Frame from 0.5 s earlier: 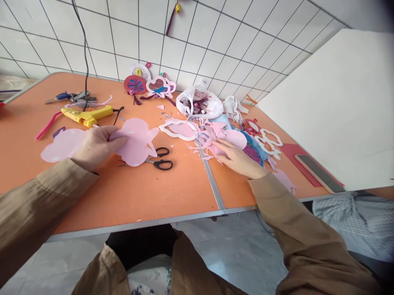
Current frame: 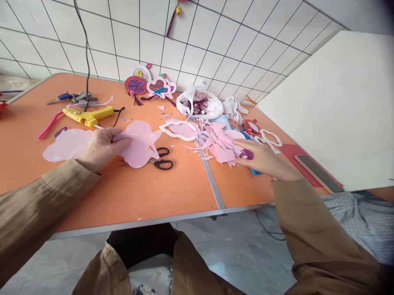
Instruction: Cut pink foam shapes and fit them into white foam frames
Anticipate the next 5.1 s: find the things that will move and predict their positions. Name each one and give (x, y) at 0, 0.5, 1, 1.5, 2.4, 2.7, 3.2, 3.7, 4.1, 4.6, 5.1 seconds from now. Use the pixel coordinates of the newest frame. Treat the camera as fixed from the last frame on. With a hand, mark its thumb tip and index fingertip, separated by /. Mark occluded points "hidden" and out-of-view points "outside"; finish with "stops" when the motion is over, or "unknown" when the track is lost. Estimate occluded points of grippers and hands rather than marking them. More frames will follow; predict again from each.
pink cloud-shaped foam cutout: (138, 143) (143, 150) (153, 169) (149, 156) (140, 142) (137, 136) (136, 138) (136, 138) (135, 136) (122, 125) (154, 159)
pile of pink foam scraps: (222, 142) (221, 140) (220, 137) (220, 137) (220, 137) (220, 137) (215, 142) (214, 141) (210, 137) (209, 137) (216, 127)
blue fabric with purple flower: (249, 157) (249, 157) (249, 157) (249, 157) (249, 157) (249, 157) (243, 141) (247, 140) stops
left hand: (132, 143)/(130, 143) (138, 147)/(129, 152) (151, 163)/(144, 166) (146, 155)/(143, 159) (132, 142)/(129, 143) (129, 137)/(125, 135) (131, 141)/(125, 138) (131, 141)/(125, 138) (130, 139)/(125, 137) (118, 131)/(108, 131) (147, 155)/(143, 163)
right hand: (233, 159)/(228, 144) (235, 145)/(232, 140) (159, 164)/(162, 166) (155, 150)/(154, 154) (179, 147)/(178, 149) (242, 124)/(239, 122) (222, 149)/(224, 141) (222, 147)/(218, 137) (213, 144)/(210, 134) (214, 144)/(209, 140) (170, 156)/(160, 152)

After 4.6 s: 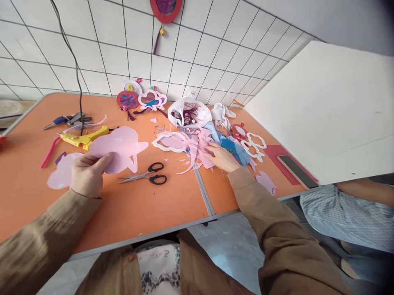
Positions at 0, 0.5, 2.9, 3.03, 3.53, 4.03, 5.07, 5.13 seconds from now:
pink cloud-shaped foam cutout: (119, 149) (150, 180) (136, 160) (136, 160) (137, 160) (125, 152) (119, 140) (119, 140)
white-framed ornament with blue patch: (152, 100) (152, 100) (147, 98) (152, 88) (148, 99) (144, 107) stops
blue fabric with purple flower: (232, 149) (236, 159) stops
left hand: (116, 156)/(107, 156) (144, 177)/(141, 182) (130, 161)/(130, 181) (130, 162)/(131, 181) (130, 162)/(131, 181) (126, 160)/(119, 170) (117, 150)/(115, 149) (118, 149)/(116, 150)
right hand: (205, 153)/(201, 149) (164, 178)/(155, 171) (151, 92)/(153, 92) (157, 84)/(159, 84) (154, 89)/(157, 88) unknown

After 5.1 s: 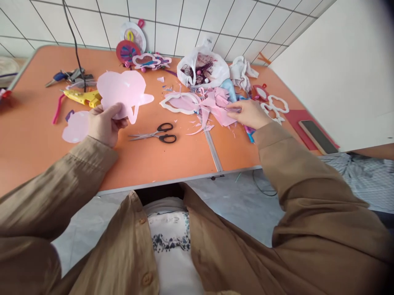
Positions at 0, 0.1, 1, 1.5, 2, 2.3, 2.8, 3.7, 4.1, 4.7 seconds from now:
pink cloud-shaped foam cutout: (122, 93) (123, 92) (136, 107) (143, 106) (149, 110) (147, 110) (137, 110) (146, 110) (147, 112) (145, 108)
white cloud-shaped foam frame: (272, 113) (272, 113) (272, 113) (272, 113) (269, 113) (256, 77) (156, 109) (154, 113) (155, 118) (152, 116)
left hand: (122, 105)/(121, 104) (123, 104)/(121, 105) (133, 116)/(125, 121) (144, 124)/(139, 129) (150, 127)/(147, 131) (149, 127)/(146, 131) (143, 124)/(144, 127) (134, 110)/(141, 127) (133, 108)/(141, 130) (128, 104)/(138, 127)
right hand: (227, 114)/(225, 107) (224, 114)/(222, 108) (150, 111)/(158, 115) (165, 105)/(167, 112) (257, 113)/(257, 117) (241, 98)/(242, 95) (139, 126)/(147, 125) (154, 97)/(149, 81) (152, 107)/(153, 102) (155, 100)/(161, 100)

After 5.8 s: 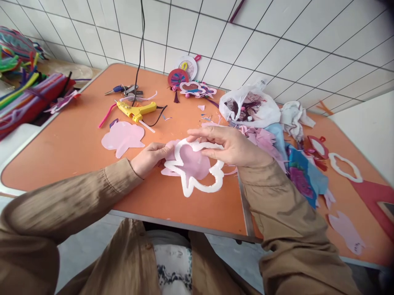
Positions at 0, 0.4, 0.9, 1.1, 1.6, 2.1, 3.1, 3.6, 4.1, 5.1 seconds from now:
pink cloud-shaped foam cutout: (190, 161) (187, 162) (186, 143) (185, 143) (185, 151) (184, 152) (183, 152) (183, 151) (182, 147) (179, 135)
white cloud-shaped foam frame: (197, 166) (191, 167) (187, 148) (186, 147) (185, 152) (184, 154) (183, 153) (183, 153) (182, 149) (179, 135)
left hand: (180, 142)/(171, 160) (182, 145)/(174, 164) (178, 138)/(172, 149) (180, 143)/(173, 149) (181, 157)/(172, 158) (179, 141)/(172, 150) (179, 138)/(170, 152) (181, 139)/(166, 154) (175, 134)/(170, 144) (164, 129)/(165, 134)
right hand: (198, 151)/(184, 137) (192, 148)/(176, 151) (202, 138)/(194, 124) (196, 138)/(197, 138) (191, 139)/(193, 144) (187, 142)/(189, 143) (188, 136)/(189, 141) (188, 135)/(191, 143) (190, 130)/(198, 147) (192, 134)/(205, 146)

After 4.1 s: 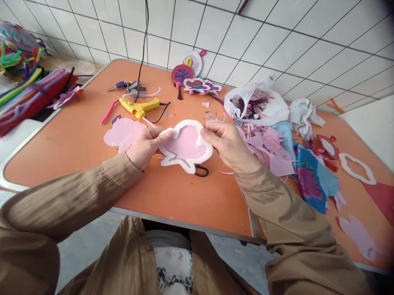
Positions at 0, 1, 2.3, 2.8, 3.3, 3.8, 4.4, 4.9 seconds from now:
pink cloud-shaped foam cutout: (186, 144) (184, 131) (185, 130) (185, 132) (180, 139) (179, 141) (181, 140) (195, 125)
white cloud-shaped foam frame: (186, 146) (184, 131) (185, 134) (185, 130) (180, 138) (179, 140) (181, 141) (195, 126)
left hand: (179, 131)/(173, 142) (168, 125)/(168, 130) (169, 130)/(176, 120) (169, 129)/(172, 131) (170, 125)/(174, 132) (175, 125)/(171, 136) (163, 109)/(170, 130) (183, 143)/(181, 142)
right hand: (195, 127)/(203, 144) (198, 130)/(210, 143) (206, 137)/(199, 128) (207, 131)/(200, 134) (199, 134)/(195, 141) (195, 133)/(191, 139) (194, 130)/(192, 137) (212, 117)/(209, 126)

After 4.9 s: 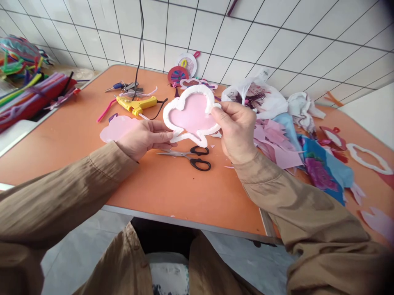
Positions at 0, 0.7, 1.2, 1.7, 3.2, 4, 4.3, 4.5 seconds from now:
pink cloud-shaped foam cutout: (193, 115) (192, 116) (191, 116) (190, 116) (187, 125) (187, 118) (185, 110) (185, 108)
white cloud-shaped foam frame: (193, 116) (192, 116) (191, 117) (190, 117) (187, 127) (187, 119) (185, 111) (185, 109)
left hand: (180, 133)/(179, 135) (189, 141)/(180, 143) (187, 136)/(181, 136) (187, 136)/(182, 139) (185, 135)/(180, 138) (173, 119)/(171, 126) (170, 114)/(167, 121) (170, 115)/(166, 121)
right hand: (210, 105)/(207, 115) (210, 105)/(209, 119) (208, 106)/(208, 120) (207, 105)/(208, 121) (199, 119)/(205, 126) (215, 102)/(209, 118) (216, 99)/(210, 123) (206, 109)/(208, 122)

